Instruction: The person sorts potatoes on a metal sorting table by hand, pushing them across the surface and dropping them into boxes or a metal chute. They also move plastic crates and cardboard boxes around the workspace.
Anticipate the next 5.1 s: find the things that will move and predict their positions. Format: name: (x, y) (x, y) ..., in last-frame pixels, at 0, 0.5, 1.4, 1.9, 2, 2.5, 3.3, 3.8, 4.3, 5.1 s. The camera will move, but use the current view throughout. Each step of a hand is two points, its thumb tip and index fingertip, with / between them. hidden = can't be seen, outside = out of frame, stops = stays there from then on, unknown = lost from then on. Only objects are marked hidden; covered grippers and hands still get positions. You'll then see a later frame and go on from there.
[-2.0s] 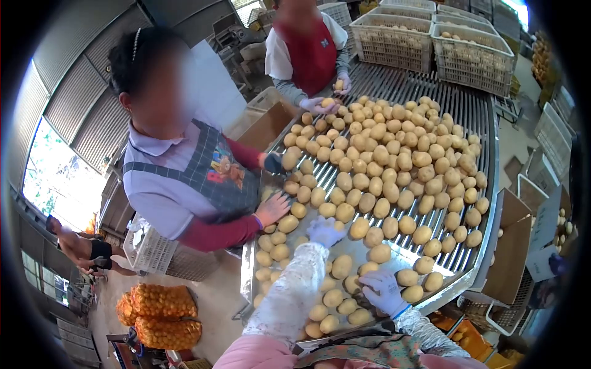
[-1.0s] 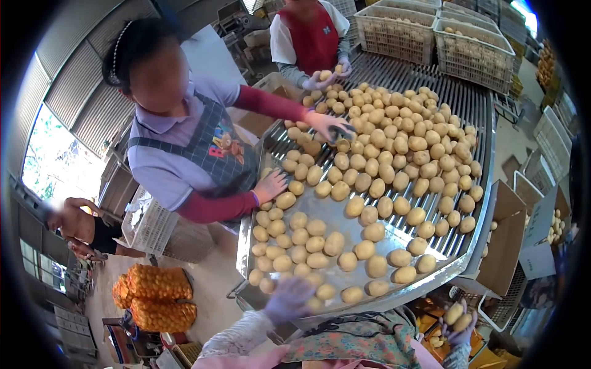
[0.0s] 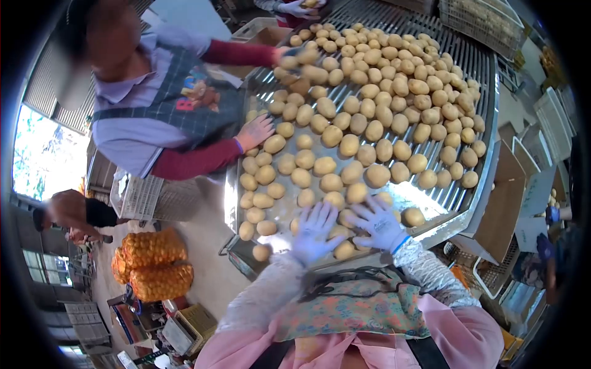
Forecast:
left hand: (338, 230)/(325, 204) (340, 161)/(325, 139) (313, 250)/(308, 222) (346, 236)/(341, 205) (320, 230)/(316, 205) (331, 261)/(337, 237) (359, 216)/(346, 190) (403, 188)/(402, 169) (317, 247)/(316, 221) (347, 215)/(337, 192)
right hand: (359, 231)/(360, 209) (434, 123)/(446, 118) (371, 213)/(368, 200) (417, 189)/(420, 171) (462, 191)/(471, 178) (374, 237)/(370, 209) (396, 185)/(398, 176) (444, 218)/(449, 205) (490, 214)/(505, 207) (418, 211)/(414, 194)

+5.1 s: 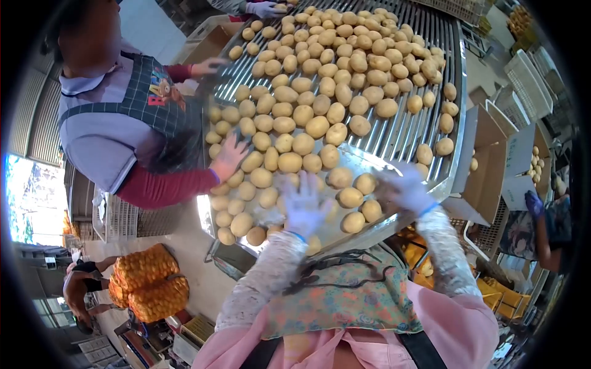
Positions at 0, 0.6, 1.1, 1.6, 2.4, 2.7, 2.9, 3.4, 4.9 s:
large yellow potato: hidden hidden hidden (365, 191) (381, 201) (377, 203) (374, 200) (354, 212) (358, 189)
left hand: (322, 199)/(308, 178) (292, 210)/(272, 193) (292, 226)/(276, 206) (311, 186)/(295, 164) (341, 219)/(340, 195) (340, 219)/(339, 196) (339, 219)/(338, 196) (337, 220)/(335, 197) (357, 198)/(348, 170)
right hand: (394, 185)/(388, 168) (452, 165)/(466, 146) (331, 222)/(324, 205) (374, 182)/(363, 177) (376, 211)/(388, 178) (372, 211)/(383, 180) (367, 213)/(375, 182) (355, 224)/(353, 205) (371, 193)/(363, 185)

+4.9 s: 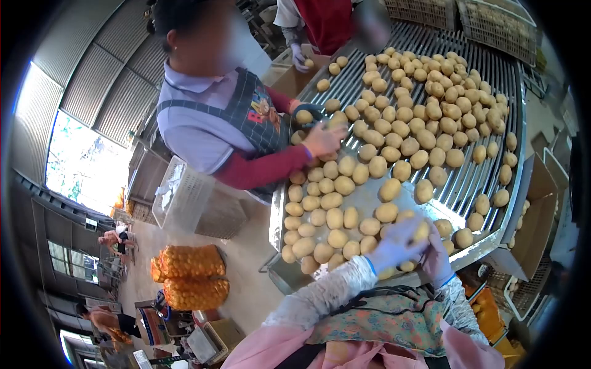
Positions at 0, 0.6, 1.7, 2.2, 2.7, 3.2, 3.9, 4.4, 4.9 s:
left hand: (416, 240)/(413, 213) (373, 243)/(360, 220) (392, 230)/(383, 205) (367, 253)/(360, 230) (329, 273)/(322, 254) (360, 272)/(358, 243) (338, 234)/(324, 216) (343, 274)/(345, 253) (326, 231)/(310, 215)
right hand: (430, 236)/(424, 228) (455, 259)/(465, 235) (426, 195)/(427, 170) (397, 240)/(398, 218) (391, 262)/(390, 236) (407, 206)/(406, 194) (499, 291)/(495, 282) (462, 224)/(467, 205) (485, 280)/(483, 273)

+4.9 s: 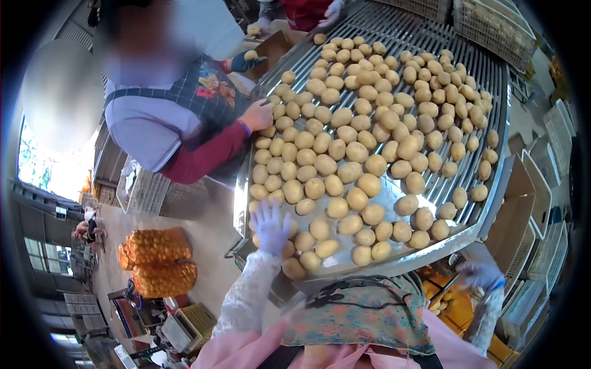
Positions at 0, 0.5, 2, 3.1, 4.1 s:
left hand: (294, 216)/(277, 199) (311, 267)/(305, 241) (300, 247)/(296, 228) (323, 198)/(303, 178) (322, 234)/(316, 210)
right hand: (462, 274)/(459, 266) (363, 260)/(357, 234) (456, 290)/(458, 280) (406, 178)/(411, 163) (388, 219)/(388, 207)

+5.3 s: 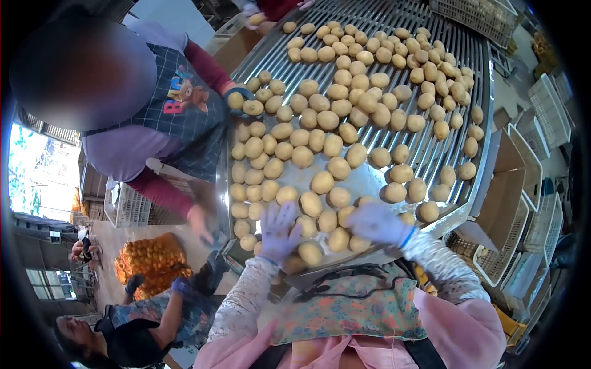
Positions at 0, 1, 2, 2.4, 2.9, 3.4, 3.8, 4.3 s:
handful of yellow potatoes: hidden hidden (440, 258) (446, 302) hidden hidden hidden hidden
left hand: (304, 227)/(294, 204) (366, 227)/(358, 199) (429, 257)/(437, 231) (305, 232)/(298, 208) (307, 255)/(300, 230) (290, 217)/(274, 196) (354, 229)/(347, 202) (333, 221)/(314, 199)
right hand: (358, 234)/(349, 224) (413, 200)/(416, 182) (457, 258)/(446, 236) (462, 290)/(453, 289) (386, 238)/(386, 208) (378, 206)/(375, 195) (388, 167)/(393, 144) (427, 170)/(419, 161)

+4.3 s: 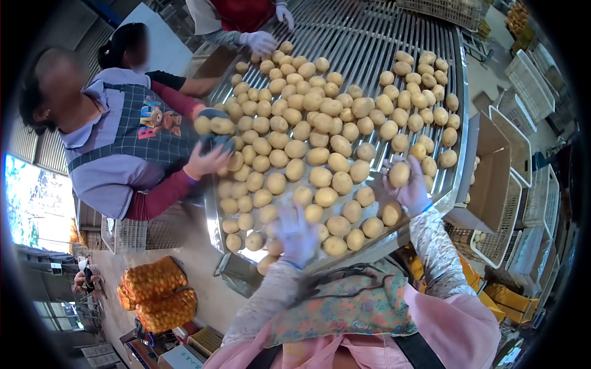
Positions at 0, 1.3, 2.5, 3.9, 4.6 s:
left hand: (317, 228)/(296, 208) (294, 242)/(283, 220) (277, 241)/(260, 224) (253, 241)/(244, 225) (253, 237)/(242, 223)
right hand: (402, 165)/(394, 158) (334, 247)/(326, 238) (325, 251)/(316, 235) (305, 268)/(288, 261) (300, 271)/(280, 265)

